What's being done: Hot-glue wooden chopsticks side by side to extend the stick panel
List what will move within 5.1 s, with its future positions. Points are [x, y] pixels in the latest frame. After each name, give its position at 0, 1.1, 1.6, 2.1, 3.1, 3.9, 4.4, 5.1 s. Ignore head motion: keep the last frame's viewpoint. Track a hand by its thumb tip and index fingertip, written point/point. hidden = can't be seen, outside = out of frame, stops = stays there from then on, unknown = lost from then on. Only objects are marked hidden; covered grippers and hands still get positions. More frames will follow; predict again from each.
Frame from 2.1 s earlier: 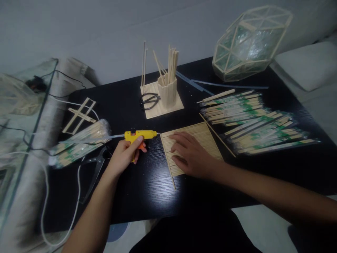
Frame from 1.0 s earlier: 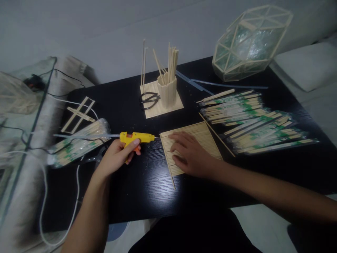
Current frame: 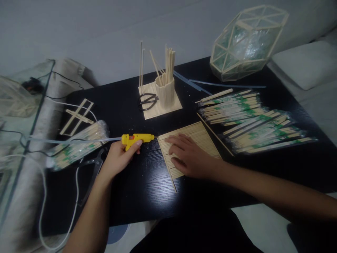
yellow hot glue gun: [137, 139] [139, 136] [144, 134] [150, 131] [163, 126] [178, 120] [181, 119] [184, 118]
left hand: [140, 141]/[138, 154] [143, 139]/[137, 153] [148, 136]/[140, 151] [155, 133]/[146, 149] [168, 129]/[155, 144] [183, 124]/[168, 137] [187, 122]/[171, 135] [189, 122]/[173, 134]

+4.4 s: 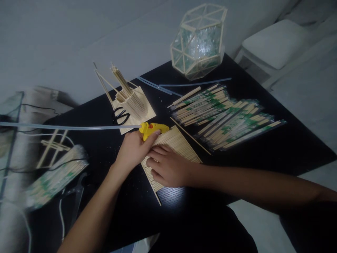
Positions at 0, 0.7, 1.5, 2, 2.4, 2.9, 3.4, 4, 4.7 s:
yellow hot glue gun: [153, 129] [154, 128] [151, 130] [152, 129] [152, 129] [148, 132] [124, 148] [112, 155] [113, 156]
left hand: [159, 132]/[146, 148] [161, 132]/[147, 146] [156, 135]/[141, 150] [159, 133]/[146, 147] [159, 133]/[146, 147] [155, 136]/[142, 151] [130, 150]/[123, 166] [118, 157]/[114, 173] [119, 159]/[116, 174]

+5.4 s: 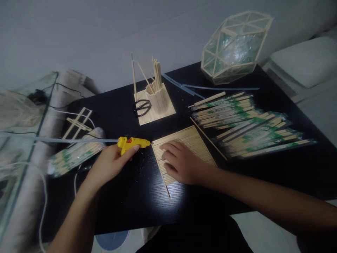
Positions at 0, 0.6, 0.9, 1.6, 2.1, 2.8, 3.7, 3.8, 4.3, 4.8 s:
yellow hot glue gun: [133, 143] [137, 142] [140, 140] [149, 136] [153, 133] [161, 129] [169, 125] [170, 125] [171, 125] [177, 123]
left hand: [138, 146]/[127, 163] [142, 144]/[127, 162] [146, 144]/[129, 159] [155, 139]/[137, 154] [159, 137]/[141, 152] [168, 134]/[149, 148] [175, 130]/[156, 144] [176, 130]/[157, 143] [177, 130]/[161, 141] [183, 127]/[168, 138]

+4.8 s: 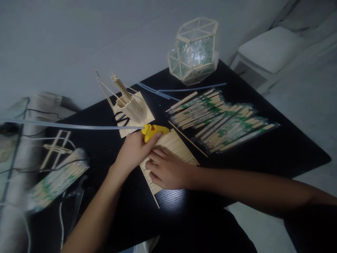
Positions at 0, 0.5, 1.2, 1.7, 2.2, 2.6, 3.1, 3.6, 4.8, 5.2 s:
yellow hot glue gun: [154, 131] [157, 131] [133, 140] [132, 140] [129, 149] [122, 162] [122, 154] [124, 154] [123, 173] [123, 183]
flat panel of glued chopsticks: [167, 159] [167, 159] [167, 159] [164, 158] [163, 162] [163, 167] stops
left hand: [160, 134]/[148, 148] [163, 135]/[151, 147] [138, 140]/[136, 157] [135, 139]/[134, 154] [131, 148]/[136, 161] [123, 160]/[129, 176] [123, 152]/[124, 169] [128, 151]/[125, 170] [126, 172]/[123, 192] [125, 183]/[122, 203]
right hand: [149, 174]/[148, 168] [149, 174]/[148, 168] [151, 175]/[149, 172] [154, 175]/[153, 177] [167, 160]/[165, 161] [167, 167]/[159, 152] [157, 160]/[152, 153] [155, 161]/[149, 150] stops

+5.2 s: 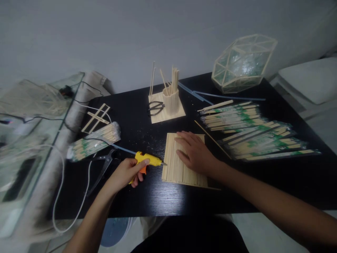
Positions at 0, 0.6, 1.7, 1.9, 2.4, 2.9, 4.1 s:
yellow hot glue gun: [148, 160] [147, 166] [140, 171] [142, 172] [145, 174] [146, 174] [155, 161]
left hand: [151, 159]/[142, 176] [150, 169]/[141, 182] [145, 175]/[145, 173] [147, 175]/[145, 178] [149, 177]/[142, 185] [150, 178]/[144, 185] [160, 164]/[152, 172]
right hand: [179, 150]/[174, 140] [179, 150]/[173, 140] [178, 148]/[182, 134] stops

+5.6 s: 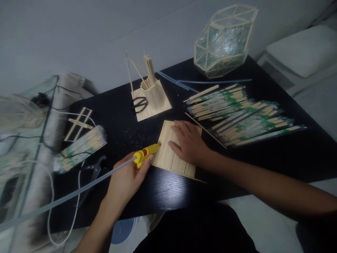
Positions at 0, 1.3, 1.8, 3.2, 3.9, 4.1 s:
yellow hot glue gun: [146, 153] [149, 142] [150, 138] [153, 130] [155, 124] [145, 122]
left hand: [151, 157]/[145, 165] [155, 146]/[149, 154] [156, 142]/[148, 153] [159, 133]/[152, 144] [160, 127]/[152, 138] [153, 125]/[145, 136]

